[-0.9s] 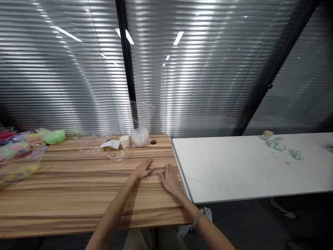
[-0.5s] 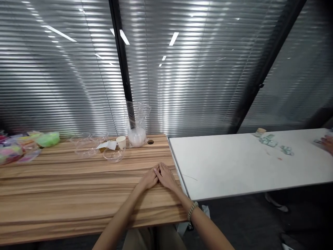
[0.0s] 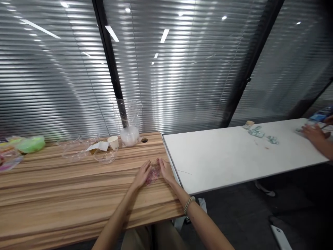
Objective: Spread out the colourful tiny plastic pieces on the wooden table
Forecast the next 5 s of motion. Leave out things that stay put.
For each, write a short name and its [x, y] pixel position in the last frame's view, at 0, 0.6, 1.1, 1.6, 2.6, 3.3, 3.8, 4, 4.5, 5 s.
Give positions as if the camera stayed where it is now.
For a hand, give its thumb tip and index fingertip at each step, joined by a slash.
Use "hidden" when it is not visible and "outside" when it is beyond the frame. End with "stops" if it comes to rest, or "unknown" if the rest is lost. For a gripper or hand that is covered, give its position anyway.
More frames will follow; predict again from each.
clear plastic bowl: [105, 156] [105, 156] [121, 160] [178, 146] [225, 146] stops
large clear plastic bowl: [74, 153] [74, 153] [74, 153] [74, 153] [74, 153] [74, 153] [81, 166] [84, 172] [92, 191] [94, 181]
clear plastic bowl: hidden hidden hidden hidden hidden [88, 143] [99, 151] [104, 154] [121, 166] [120, 155]
clear plastic bowl: hidden hidden hidden hidden hidden hidden hidden hidden [99, 168] [94, 160]
left hand: [151, 167]/[152, 162] [112, 158]/[110, 155] [116, 168]/[119, 168] [142, 173]/[143, 163] [120, 180]/[121, 173] unknown
right hand: [160, 158]/[155, 161] [154, 160]/[151, 161] [154, 161]/[152, 155] [183, 152]/[182, 150] [204, 166]/[202, 162] unknown

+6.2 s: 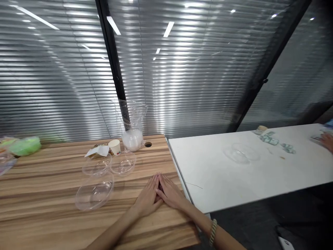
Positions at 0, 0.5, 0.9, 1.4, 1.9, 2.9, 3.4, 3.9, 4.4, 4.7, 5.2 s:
left hand: [162, 198]/[160, 177] [154, 208]/[156, 185] [154, 209]/[159, 186] [161, 207]/[157, 183] [166, 200]/[163, 181] [167, 198]/[165, 177] [142, 180]/[141, 170] [148, 182]/[149, 169] [152, 185]/[150, 170] [153, 188]/[152, 173] [159, 195]/[157, 176]
right hand: [156, 191]/[158, 175] [151, 209]/[150, 187] [151, 210]/[152, 188] [152, 198]/[151, 180] [155, 177]/[152, 169] [168, 167]/[165, 159] [166, 170]/[163, 160] [164, 174]/[157, 169] [162, 178]/[155, 175] [163, 179]/[155, 178] [163, 177]/[157, 178]

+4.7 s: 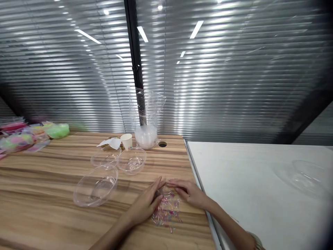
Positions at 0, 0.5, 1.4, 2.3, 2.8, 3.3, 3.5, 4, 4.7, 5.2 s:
left hand: [161, 198]/[162, 177] [168, 210]/[168, 183] [165, 208]/[172, 189] [154, 183]/[158, 169] [156, 191]/[163, 176] [156, 190]/[162, 174] [156, 193]/[164, 175] [160, 194]/[169, 181] [159, 189]/[162, 171] [158, 189]/[162, 171]
right hand: [175, 189]/[166, 186] [176, 187]/[167, 186] [179, 181]/[171, 180] [175, 186]/[167, 182] [175, 184]/[168, 178] [174, 186]/[168, 178] [175, 183]/[170, 175] [171, 191]/[164, 182] [172, 190]/[163, 182] [176, 180]/[170, 170]

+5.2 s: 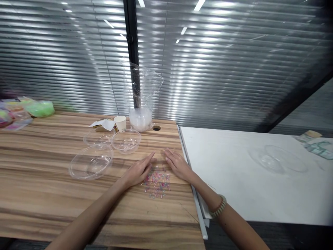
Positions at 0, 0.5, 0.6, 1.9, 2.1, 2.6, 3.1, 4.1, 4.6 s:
left hand: [151, 166]/[155, 152] [151, 173]/[160, 158] [151, 172]/[160, 158] [148, 171]/[158, 162] [148, 172]/[159, 163] [148, 168]/[157, 155] [147, 164]/[154, 151] [143, 169]/[155, 156] [143, 166]/[154, 158]
right hand: [167, 159]/[162, 151] [166, 164]/[161, 165] [166, 165]/[161, 165] [163, 171]/[157, 170] [163, 172]/[156, 171] [164, 166]/[157, 160] [160, 173]/[153, 162] [160, 175]/[155, 172] [157, 179]/[153, 177]

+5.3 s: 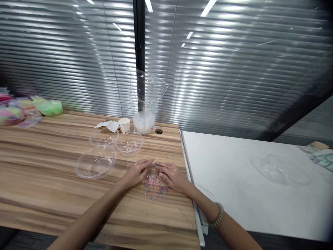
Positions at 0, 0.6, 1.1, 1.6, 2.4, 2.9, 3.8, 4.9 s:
left hand: [145, 169]/[156, 159] [147, 174]/[159, 165] [145, 169]/[155, 159] [145, 173]/[156, 162] [155, 176]/[158, 160] [153, 172]/[153, 151] [146, 163]/[150, 153] [139, 165]/[146, 167]
right hand: [161, 175]/[156, 171] [163, 170]/[159, 166] [161, 173]/[156, 168] [162, 173]/[157, 169] [167, 165]/[162, 158] [171, 161]/[165, 160] [186, 156]/[184, 163] [177, 156]/[179, 167]

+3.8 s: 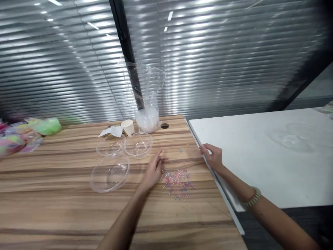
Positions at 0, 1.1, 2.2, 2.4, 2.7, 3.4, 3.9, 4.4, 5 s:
left hand: [161, 162]/[163, 150] [155, 166]/[163, 166] [169, 186]/[177, 179] [165, 192]/[174, 184] [159, 181]/[164, 165] [159, 185]/[164, 167] [163, 190]/[165, 167] [160, 183]/[165, 166] [161, 182]/[166, 167]
right hand: [203, 146]/[202, 154] [193, 148]/[198, 158] [189, 154]/[194, 161] [189, 154]/[193, 160] [189, 153]/[194, 160] [189, 156]/[192, 162] stops

